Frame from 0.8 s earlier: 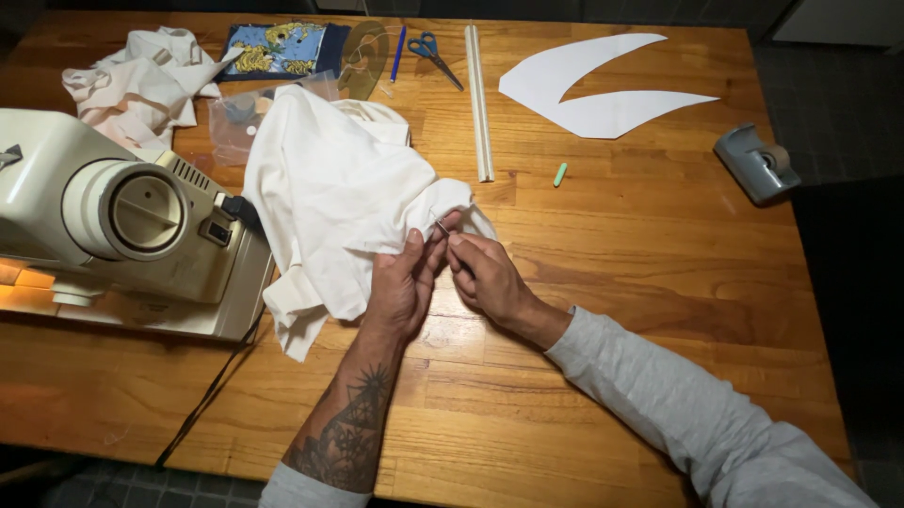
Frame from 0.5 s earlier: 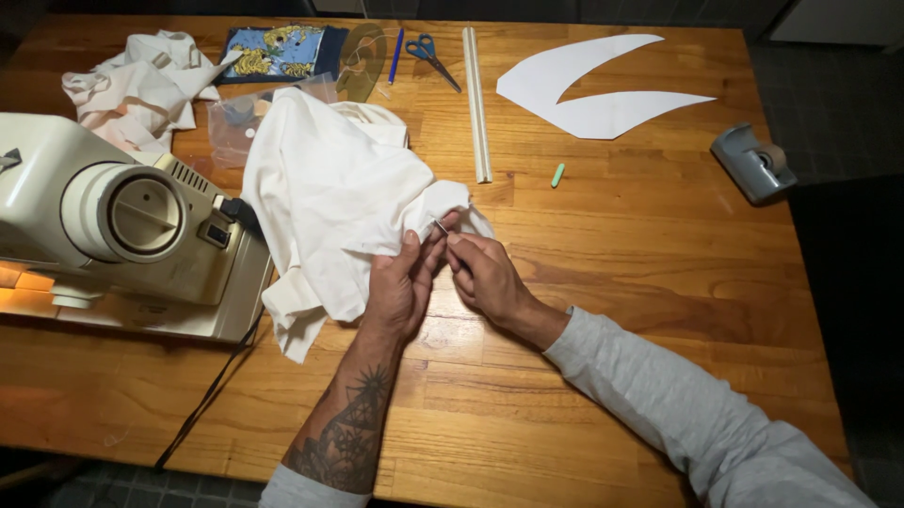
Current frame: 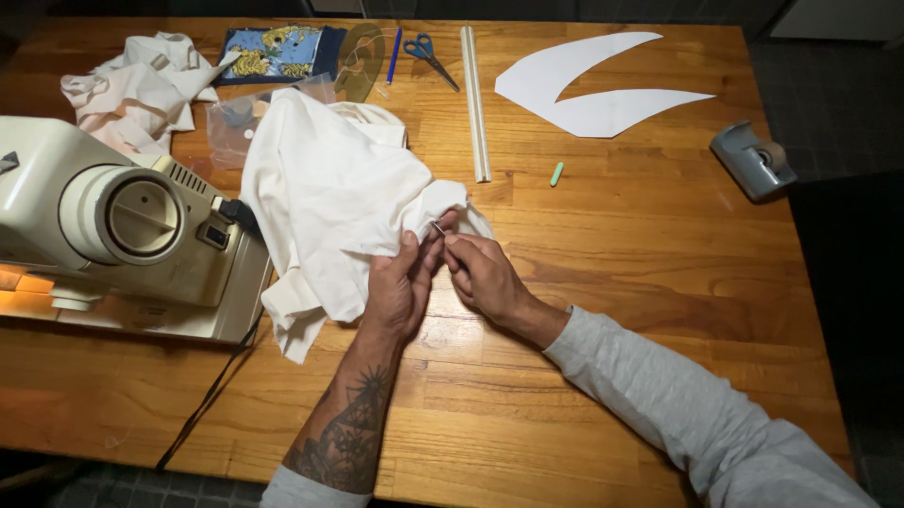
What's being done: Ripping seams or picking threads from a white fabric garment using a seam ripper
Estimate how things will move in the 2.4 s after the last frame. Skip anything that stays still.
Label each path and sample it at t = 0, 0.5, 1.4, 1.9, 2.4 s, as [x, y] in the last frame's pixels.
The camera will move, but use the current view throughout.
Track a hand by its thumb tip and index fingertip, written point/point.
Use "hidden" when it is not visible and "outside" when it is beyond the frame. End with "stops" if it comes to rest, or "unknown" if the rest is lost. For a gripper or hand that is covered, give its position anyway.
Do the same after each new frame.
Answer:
purple-handled seam ripper: [442, 231] [444, 234] [444, 233] [441, 232] [478, 228]
right hand: [450, 238]/[448, 269] [450, 238]/[448, 268] [453, 238]/[450, 269] [450, 241]/[448, 270] [451, 217]/[458, 235]

